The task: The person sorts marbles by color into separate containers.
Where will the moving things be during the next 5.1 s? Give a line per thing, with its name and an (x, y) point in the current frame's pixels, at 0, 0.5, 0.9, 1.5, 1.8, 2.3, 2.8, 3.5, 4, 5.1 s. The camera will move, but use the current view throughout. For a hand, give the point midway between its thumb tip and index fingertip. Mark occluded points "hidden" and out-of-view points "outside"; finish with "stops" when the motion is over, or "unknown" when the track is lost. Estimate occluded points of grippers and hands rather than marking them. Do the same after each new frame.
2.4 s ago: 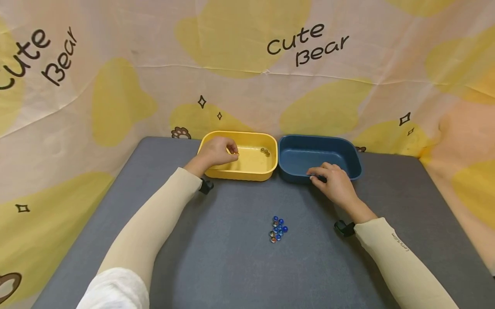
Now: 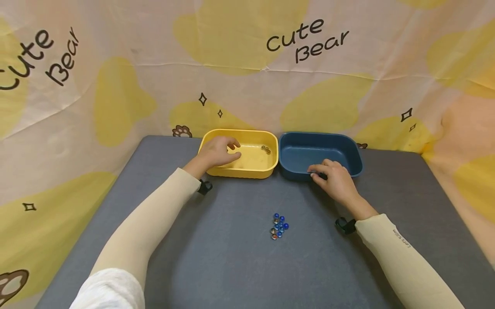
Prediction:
amber glass marble: (276, 221) (276, 221) (276, 221) (276, 221) (276, 221) (276, 221) (276, 221) (276, 220) (277, 219) (275, 211)
left hand: (237, 152) (236, 157) (242, 165) (257, 191) (264, 202) (271, 218) (273, 222) (274, 223) (274, 222) (271, 214)

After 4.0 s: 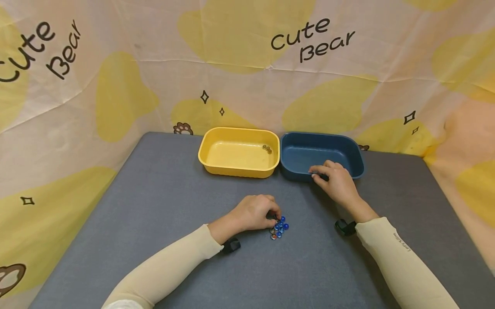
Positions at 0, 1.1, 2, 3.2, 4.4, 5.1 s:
amber glass marble: (278, 220) (276, 211) (261, 178) (250, 150) (241, 156) (241, 156)
left hand: (275, 222) (272, 214) (257, 180) (247, 152) (238, 156) (238, 157)

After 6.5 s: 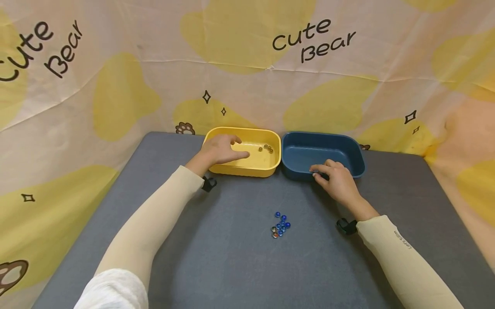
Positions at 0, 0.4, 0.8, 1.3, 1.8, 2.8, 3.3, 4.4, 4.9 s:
amber glass marble: (274, 229) (274, 229) (274, 229) (274, 229) (274, 229) (274, 229) (274, 230) (268, 213) (260, 191)
left hand: (241, 148) (242, 152) (245, 161) (253, 179) (262, 207) (269, 231) (269, 232) (263, 216) (255, 194)

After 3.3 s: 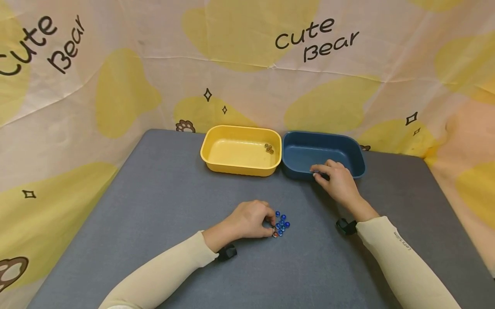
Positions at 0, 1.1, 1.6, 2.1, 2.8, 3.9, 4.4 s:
amber glass marble: (274, 228) (268, 212) (261, 190) (252, 169) (248, 150) (244, 151) (243, 153)
left hand: (270, 231) (264, 214) (256, 193) (248, 171) (244, 152) (239, 153) (238, 154)

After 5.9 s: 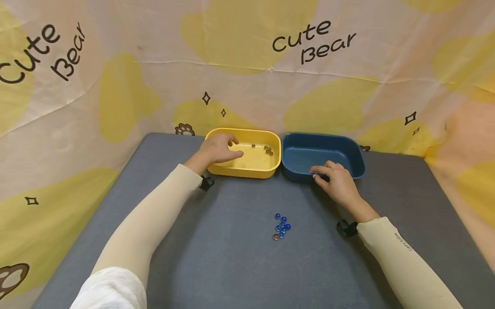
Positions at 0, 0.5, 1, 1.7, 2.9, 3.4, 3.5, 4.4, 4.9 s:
reddish amber glass marble: (276, 237) (276, 237) (276, 237) (276, 237) (276, 236) (276, 236) (276, 236) (272, 223) (264, 201)
left hand: (238, 149) (237, 154) (241, 166) (254, 193) (271, 237) (272, 238) (273, 238) (267, 225) (261, 204)

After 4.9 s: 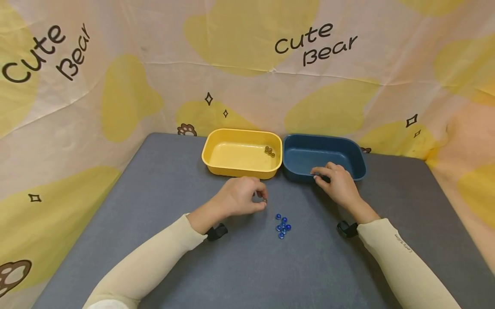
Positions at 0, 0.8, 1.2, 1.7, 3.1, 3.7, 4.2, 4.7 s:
reddish amber glass marble: (265, 202) (255, 172) (250, 159) (249, 153) (246, 156) (249, 161) stops
left hand: (262, 204) (251, 174) (246, 161) (246, 155) (243, 157) (242, 149) (238, 150) (232, 151)

